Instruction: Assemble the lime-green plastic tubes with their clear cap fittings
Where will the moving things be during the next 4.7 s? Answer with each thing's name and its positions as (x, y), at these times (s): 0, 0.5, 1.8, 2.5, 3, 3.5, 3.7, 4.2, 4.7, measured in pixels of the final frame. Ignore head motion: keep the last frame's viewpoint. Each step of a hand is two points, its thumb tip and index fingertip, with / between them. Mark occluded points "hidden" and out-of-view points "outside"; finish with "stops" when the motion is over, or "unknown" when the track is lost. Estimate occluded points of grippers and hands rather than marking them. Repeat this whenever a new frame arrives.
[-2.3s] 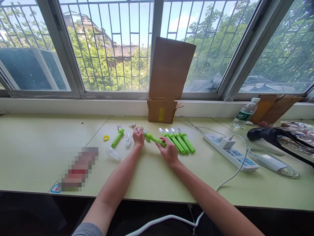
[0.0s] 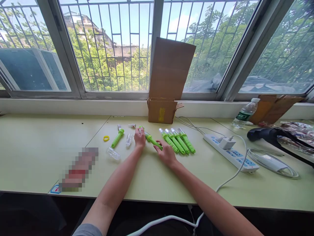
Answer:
left hand: (142, 128)/(143, 130) (142, 127)/(144, 130) (149, 126)/(145, 128) (151, 129)/(145, 129) (152, 129)/(146, 127) (153, 129)/(147, 127) (152, 130)/(148, 128) (144, 125)/(143, 130) (142, 123)/(142, 132)
right hand: (155, 146)/(155, 142) (157, 145)/(156, 142) (157, 145)/(157, 140) (157, 146)/(159, 146) (157, 149)/(157, 145) (154, 150)/(153, 149) (154, 149)/(154, 150) (160, 147)/(159, 145) (156, 151)/(158, 150)

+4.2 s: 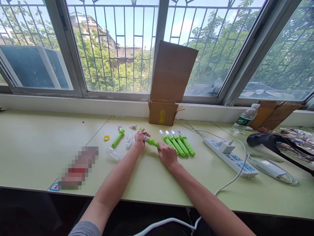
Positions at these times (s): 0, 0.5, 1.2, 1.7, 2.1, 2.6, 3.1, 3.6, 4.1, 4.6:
right hand: (159, 148)/(159, 147) (156, 152)/(157, 151) (153, 154)/(156, 155) (160, 150)/(160, 150) (158, 153)/(157, 151) (153, 155)/(155, 153) (150, 154)/(154, 154) (159, 149)/(158, 149) (158, 152)/(157, 149) (153, 154)/(153, 152)

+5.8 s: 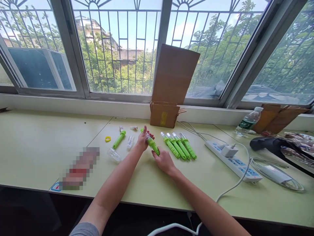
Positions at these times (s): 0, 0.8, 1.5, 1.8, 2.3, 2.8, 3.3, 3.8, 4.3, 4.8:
lime-green plastic tube: (154, 146) (154, 146) (155, 148) (154, 148) (152, 148) (160, 144) (162, 145) (164, 143) (165, 145) (166, 147)
clear plastic cap: (148, 137) (149, 139) (149, 139) (148, 138) (145, 136) (153, 133) (158, 137) (159, 137) hidden hidden
left hand: (145, 125)/(148, 132) (152, 127)/(148, 132) (153, 128)/(149, 133) (151, 125)/(149, 133) (143, 125)/(147, 133) (145, 129)/(144, 135) (146, 130)/(145, 136) stops
right hand: (153, 152)/(155, 153) (155, 153)/(156, 155) (150, 156)/(156, 157) (150, 156)/(156, 157) (149, 153)/(151, 157) (161, 150)/(161, 144) (165, 151)/(162, 146) (161, 150)/(162, 147) (155, 141)/(152, 141) (153, 126)/(150, 129)

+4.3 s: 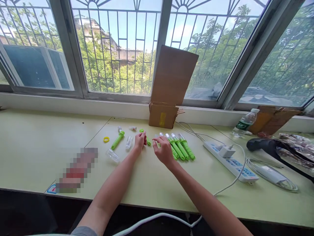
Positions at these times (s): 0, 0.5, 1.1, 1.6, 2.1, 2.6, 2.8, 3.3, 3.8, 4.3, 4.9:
left hand: (147, 131)/(146, 137) (147, 132)/(147, 138) (148, 132)/(147, 138) (148, 133)/(146, 139) (144, 133)/(144, 137) (143, 132)/(143, 134) (143, 132)/(143, 133) (143, 133)/(143, 133) (148, 134)/(148, 132) (132, 132)/(133, 131) (110, 142)/(111, 138)
right hand: (154, 142)/(152, 142) (153, 127)/(149, 129) (158, 124)/(155, 127) (147, 132)/(147, 134) (145, 140)/(146, 136) (145, 144)/(145, 137) (145, 144)/(145, 138) (146, 143)/(145, 140) (149, 143)/(147, 137) stops

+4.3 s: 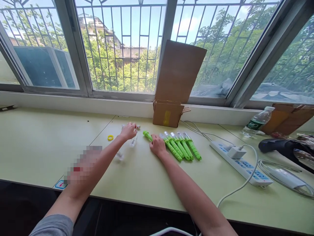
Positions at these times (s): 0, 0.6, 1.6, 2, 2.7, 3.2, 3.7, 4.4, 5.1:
yellow ring: (110, 138) hidden hidden (146, 132) (144, 133) (138, 130) stops
left hand: (136, 131)/(136, 129) (113, 140)/(115, 136) (138, 130)/(138, 129) (148, 132)/(148, 128) (146, 134)/(144, 133) (138, 132)/(138, 133) (139, 131)/(139, 130) (139, 131)/(140, 130) (140, 132)/(141, 131)

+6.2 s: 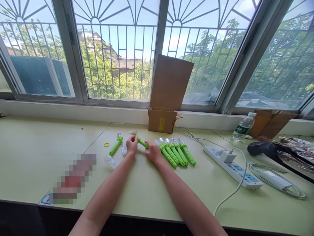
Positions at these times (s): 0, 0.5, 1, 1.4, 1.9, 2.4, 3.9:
lime-green plastic tube: (144, 144) (145, 143) (143, 143) (146, 145) (147, 145) (147, 145) (150, 141)
yellow ring: (137, 138) (138, 138) (138, 137) (140, 139) (141, 139) (141, 140) (146, 135)
left hand: (138, 137)/(137, 137) (140, 137)/(138, 137) (140, 138)/(138, 137) (142, 139)/(140, 138) (144, 139)/(140, 139) (144, 139)/(140, 139) (149, 141)/(144, 142)

